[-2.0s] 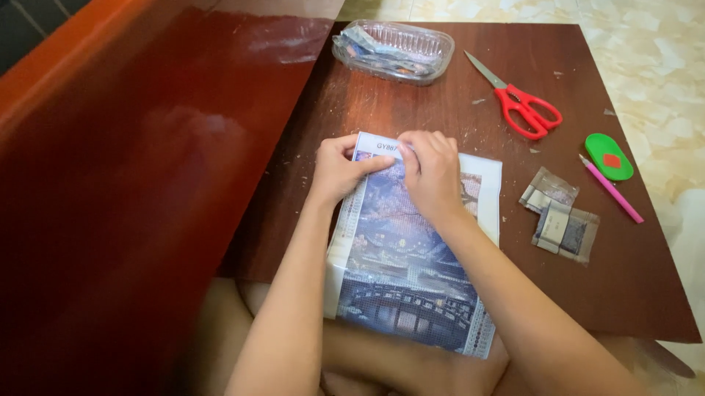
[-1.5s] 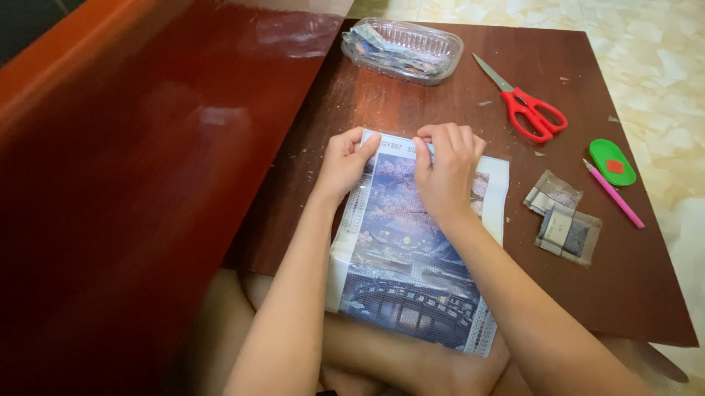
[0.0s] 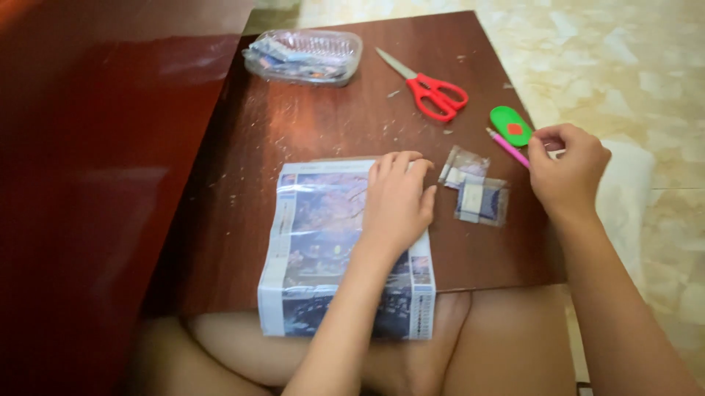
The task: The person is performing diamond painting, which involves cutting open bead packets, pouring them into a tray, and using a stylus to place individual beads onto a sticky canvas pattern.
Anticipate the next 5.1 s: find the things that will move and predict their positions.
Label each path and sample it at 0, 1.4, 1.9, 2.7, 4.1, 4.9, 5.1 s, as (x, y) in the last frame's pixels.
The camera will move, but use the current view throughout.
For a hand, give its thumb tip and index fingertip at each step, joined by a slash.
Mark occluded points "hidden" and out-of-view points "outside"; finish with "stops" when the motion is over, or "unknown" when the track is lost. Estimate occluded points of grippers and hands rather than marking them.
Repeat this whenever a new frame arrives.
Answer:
green oval tray: (510, 125) (504, 116) (382, 211) stops
packet of dark blue beads: (481, 201) (418, 178) (364, 191) (405, 206) (382, 216) (378, 193) (347, 172)
small red wax square: (514, 129) (475, 124) (472, 132) stops
left hand: (430, 191)/(430, 169) (396, 160)/(396, 154) (335, 188)/(326, 171) (335, 202)/(329, 184) (371, 197)/(368, 195) (374, 167)/(373, 165) (337, 150)/(343, 150)
right hand: (537, 143)/(538, 140) (537, 107)/(541, 101) (424, 170)/(425, 170) (439, 193)/(435, 189) (404, 227)/(397, 198) (385, 190)/(387, 180) (377, 173)/(376, 164)

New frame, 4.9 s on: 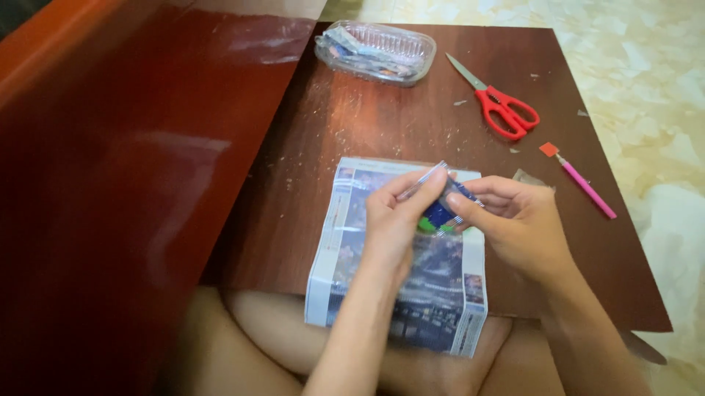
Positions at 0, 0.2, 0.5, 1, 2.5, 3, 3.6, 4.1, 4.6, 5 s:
packet of dark blue beads: (446, 201) (415, 178) (341, 177) (330, 172) (399, 173) (433, 198) (432, 201) (434, 202) (437, 201) (443, 198)
red-handled scissors: (493, 100) (493, 100) (493, 100) (488, 104) (489, 170) (520, 210) (506, 219) stops
left hand: (443, 175)/(438, 173) (404, 153)/(408, 154) (331, 158)/(336, 151) (321, 149)/(321, 146) (384, 144)/(395, 142) (417, 161)/(439, 170) (436, 186)/(439, 177) (436, 184)/(438, 177) (437, 181)/(438, 172) (443, 178)/(441, 167)
right hand: (449, 200)/(450, 190) (441, 181)/(440, 172) (500, 140)/(500, 138) (497, 139)/(505, 127) (513, 212)/(506, 213) (540, 232)/(534, 272) (512, 270)/(533, 269) (509, 266)/(528, 276) (505, 266)/(527, 279) (505, 266)/(521, 276)

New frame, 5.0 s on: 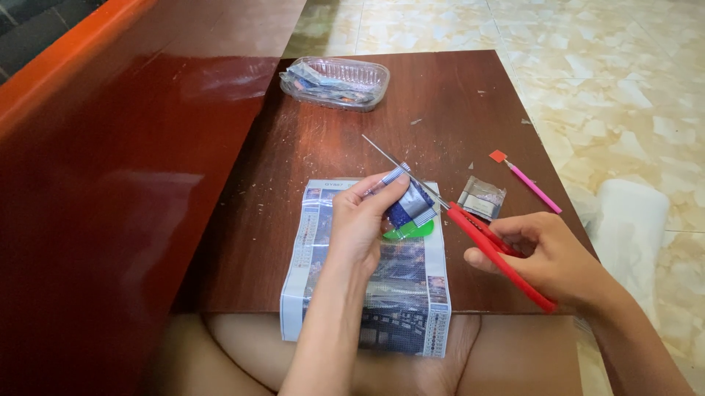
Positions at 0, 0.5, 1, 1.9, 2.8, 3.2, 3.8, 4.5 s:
packet of dark blue beads: (408, 202) (413, 202) (410, 200) (427, 191) (446, 212) (440, 211) (437, 208) (430, 210)
red-handled scissors: (462, 217) (462, 216) (458, 215) (461, 205) (461, 199) stops
left hand: (404, 183)/(403, 173) (403, 182)/(406, 176) (398, 182)/(400, 179) (409, 169)/(423, 166) (411, 240)/(400, 208) stops
right hand: (469, 261)/(485, 270) (468, 262)/(496, 272) (464, 261)/(485, 271) (470, 206)/(464, 212) (454, 201)/(467, 197) (444, 204)/(459, 187) (441, 204)/(449, 181) (429, 219)/(434, 195)

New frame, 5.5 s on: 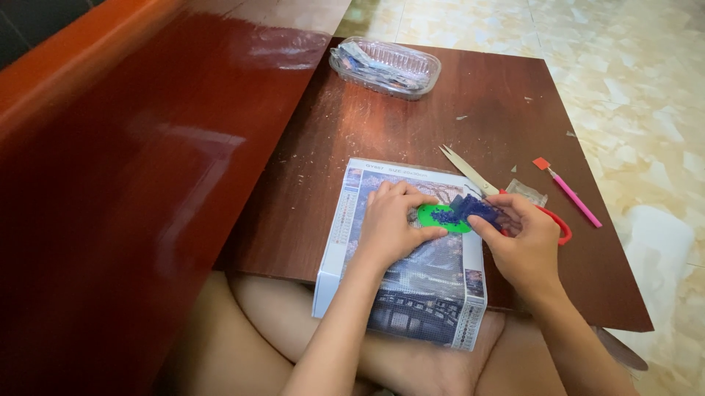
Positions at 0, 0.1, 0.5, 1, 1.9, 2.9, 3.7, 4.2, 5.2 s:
packet of dark blue beads: (475, 209) (478, 209) (483, 205) (476, 194) (433, 206) (430, 218) (436, 232) (444, 236) (446, 195)
left hand: (442, 235)/(435, 205) (442, 235)/(435, 205) (440, 237)/(433, 205) (438, 237)/(432, 205) (423, 183)/(419, 177) (430, 212)/(437, 203) (434, 213)/(445, 215) (440, 209)/(454, 209) (433, 192)/(436, 181)
right hand: (470, 222)/(484, 202) (467, 217)/(489, 201) (481, 198)/(488, 200) (491, 196)/(481, 201) (477, 191)/(435, 219) (443, 215)/(437, 209) (446, 230)/(442, 223) (456, 226)/(452, 219) (467, 203)/(464, 182)

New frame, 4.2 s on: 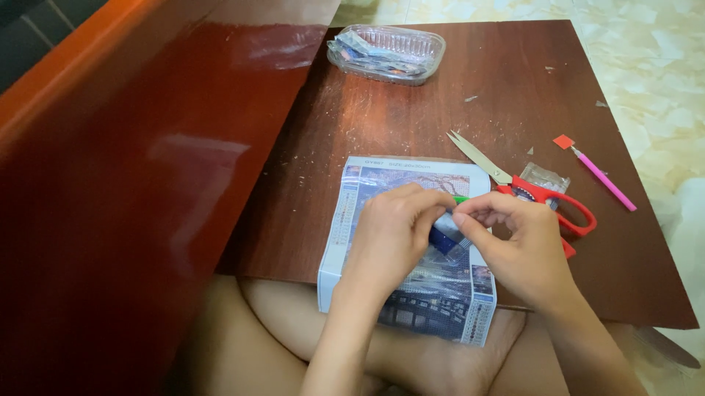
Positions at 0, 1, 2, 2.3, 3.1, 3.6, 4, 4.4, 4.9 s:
packet of dark blue beads: (446, 232) (400, 163) (410, 136) (420, 56) (428, 13) (413, 11) (403, 19) (396, 34) (388, 46)
clear plastic container of bead packets: (387, 54) (387, 54) (387, 54) (387, 54) (376, 89) (374, 106) stops
left hand: (439, 204)/(454, 204) (430, 188)/(434, 175) (431, 186)/(437, 180) (387, 143)/(387, 139) (383, 127)/(390, 121) (402, 110)/(384, 79) (394, 124)/(380, 75) (392, 122)/(383, 92) (393, 119)/(383, 95)
right hand: (461, 220)/(456, 213) (467, 197)/(463, 175) (454, 187)/(457, 189) (462, 107)/(463, 102) (459, 51)/(463, 54) (435, 45)/(438, 44) (427, 52)/(429, 53) (419, 68)/(420, 65) (408, 83)/(409, 78)

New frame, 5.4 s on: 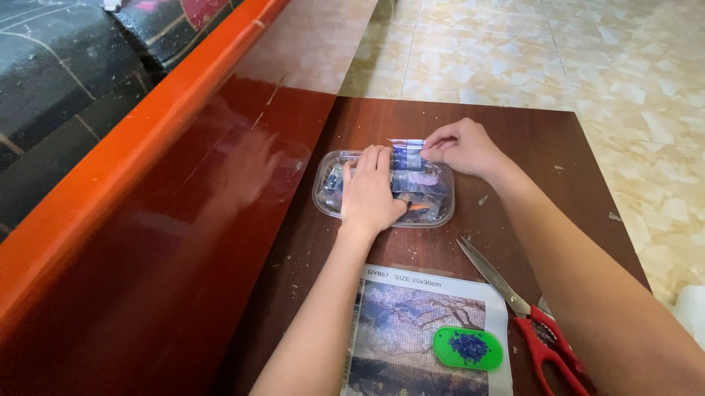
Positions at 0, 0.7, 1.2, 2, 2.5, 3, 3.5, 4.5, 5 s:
packet of dark blue beads: (409, 156) (419, 217) stops
clear plastic container of bead packets: (383, 188) (386, 196) (398, 198) (371, 159) stops
left hand: (403, 198)/(391, 152) (436, 223)/(388, 167) (402, 234)/(398, 236) (360, 189)/(364, 195) (364, 280)/(336, 268) (368, 284)/(352, 291) (361, 288)/(348, 293) stops
right hand: (428, 159)/(426, 149) (510, 216)/(496, 203) (579, 331)/(577, 322) (572, 339)/(567, 327) (552, 348)/(546, 338) (553, 348)/(545, 342) (557, 340)/(544, 337) (587, 313)/(593, 302) (483, 363)/(481, 317)

